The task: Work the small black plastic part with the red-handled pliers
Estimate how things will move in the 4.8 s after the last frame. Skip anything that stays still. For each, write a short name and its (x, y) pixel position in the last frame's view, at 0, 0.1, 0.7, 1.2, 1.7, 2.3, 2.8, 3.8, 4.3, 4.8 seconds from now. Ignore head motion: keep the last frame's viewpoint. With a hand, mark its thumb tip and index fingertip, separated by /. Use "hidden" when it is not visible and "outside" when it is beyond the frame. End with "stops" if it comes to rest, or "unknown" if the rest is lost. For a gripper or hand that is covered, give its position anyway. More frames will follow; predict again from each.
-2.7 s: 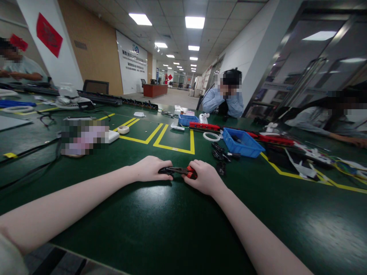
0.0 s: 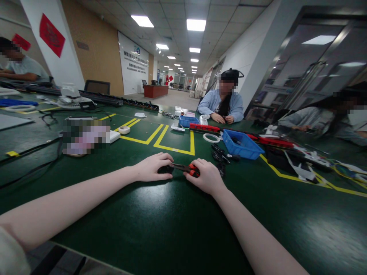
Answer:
left hand: (171, 177)/(173, 170) (172, 178)/(173, 169) (171, 180)/(168, 173) (169, 180)/(169, 174) (168, 179)/(166, 172) (168, 180)/(166, 173) (170, 173)/(167, 171) (170, 172)/(169, 171) (170, 171)/(168, 171) (172, 168)/(172, 170)

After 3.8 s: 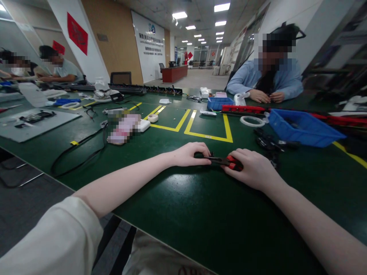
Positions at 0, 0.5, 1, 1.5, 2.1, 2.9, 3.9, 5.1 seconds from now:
red-handled needle-nose pliers: (231, 163) (236, 161) (237, 159) (240, 162) (241, 164) (238, 160) (238, 167) (240, 165)
small black plastic part: (202, 156) (204, 156) (208, 154) (208, 156) (209, 148) (206, 154) stops
left hand: (210, 163)/(208, 162) (210, 163)/(207, 163) (212, 160)/(211, 161) (211, 163)/(215, 157) (204, 153)/(211, 149) (207, 158)/(213, 150) (210, 162)/(216, 156) (211, 163)/(213, 158)
right hand: (225, 166)/(230, 163) (229, 163)/(232, 159) (231, 161)/(233, 157) (235, 164)/(234, 154) (248, 175)/(245, 154) (245, 169)/(243, 150) (245, 176)/(242, 158) (247, 173)/(245, 156)

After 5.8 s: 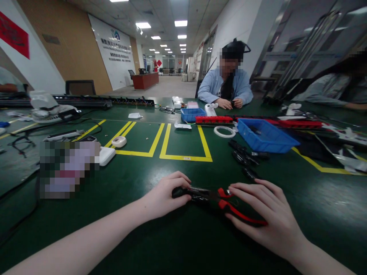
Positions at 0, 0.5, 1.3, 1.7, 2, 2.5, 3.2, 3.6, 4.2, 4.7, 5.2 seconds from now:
red-handled needle-nose pliers: (224, 200) (224, 199) (222, 201) (221, 200) (222, 202) (223, 204) (224, 203) (224, 203) (226, 202) (225, 203) (229, 194)
right hand: (233, 207)/(229, 189) (233, 208)/(229, 188) (231, 212)/(226, 190) (229, 211)/(224, 189) (230, 212)/(226, 193) (234, 212)/(229, 198) (234, 210)/(231, 197) (232, 212)/(231, 197) (234, 210)/(234, 195) (233, 214)/(232, 194) (236, 205)/(237, 187)

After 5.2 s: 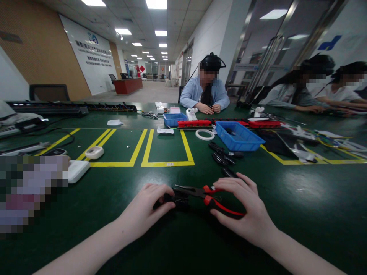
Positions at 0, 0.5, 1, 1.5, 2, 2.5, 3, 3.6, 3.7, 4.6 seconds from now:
red-handled needle-nose pliers: (208, 196) (206, 197) (205, 201) (205, 201) (205, 203) (205, 202) (204, 203) stops
small black plastic part: (171, 200) (171, 200) (168, 202) (169, 205) (165, 195) (165, 194) (164, 195) (164, 196) (163, 197) (163, 201)
left hand: (170, 203)/(174, 198) (169, 201)/(172, 198) (171, 207)/(172, 206) (171, 208)/(176, 210) (167, 199)/(173, 201) (167, 197)/(172, 199) (167, 198)/(171, 199) (167, 198)/(171, 200) stops
right hand: (215, 205)/(214, 188) (214, 207)/(212, 189) (213, 212)/(210, 193) (214, 212)/(210, 193) (213, 214)/(210, 194) (212, 213)/(210, 193) (212, 215)/(209, 194) stops

